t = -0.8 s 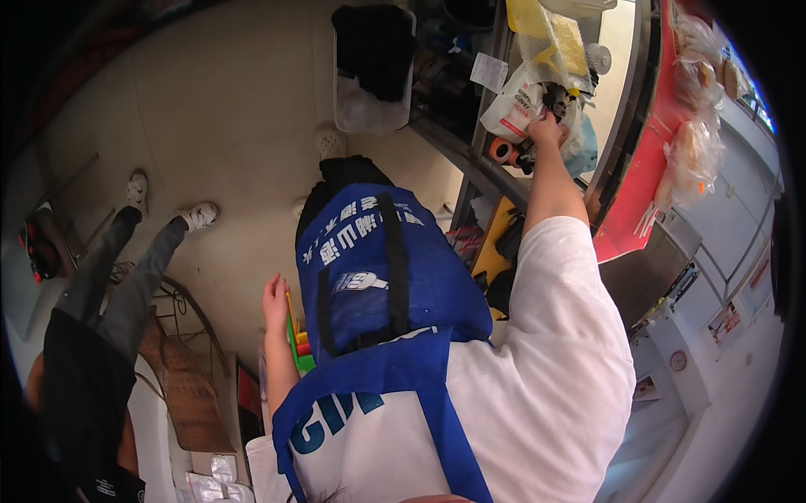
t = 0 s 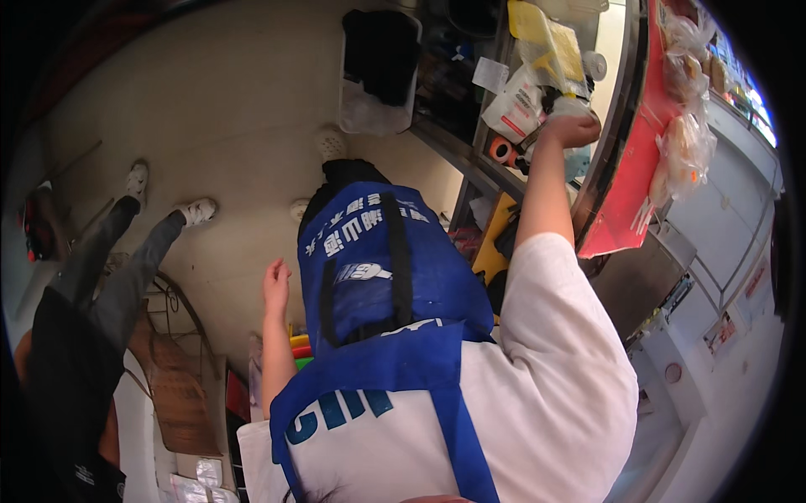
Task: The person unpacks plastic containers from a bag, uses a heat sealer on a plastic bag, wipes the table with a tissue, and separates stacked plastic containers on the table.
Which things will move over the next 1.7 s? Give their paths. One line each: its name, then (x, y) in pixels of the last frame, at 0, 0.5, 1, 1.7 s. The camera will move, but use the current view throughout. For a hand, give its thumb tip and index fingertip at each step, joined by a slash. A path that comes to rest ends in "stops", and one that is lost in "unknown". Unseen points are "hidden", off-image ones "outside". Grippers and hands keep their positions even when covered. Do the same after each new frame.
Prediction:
small clear plastic bag: (569, 108) (314, 226) (349, 348) (402, 386)
left hand: (284, 263)/(281, 256) (349, 297)/(321, 239) (344, 357)/(350, 345) (406, 396)/(401, 390)
right hand: (586, 117)/(579, 109) (342, 272)/(347, 270) (354, 356)/(357, 335) (405, 394)/(413, 379)

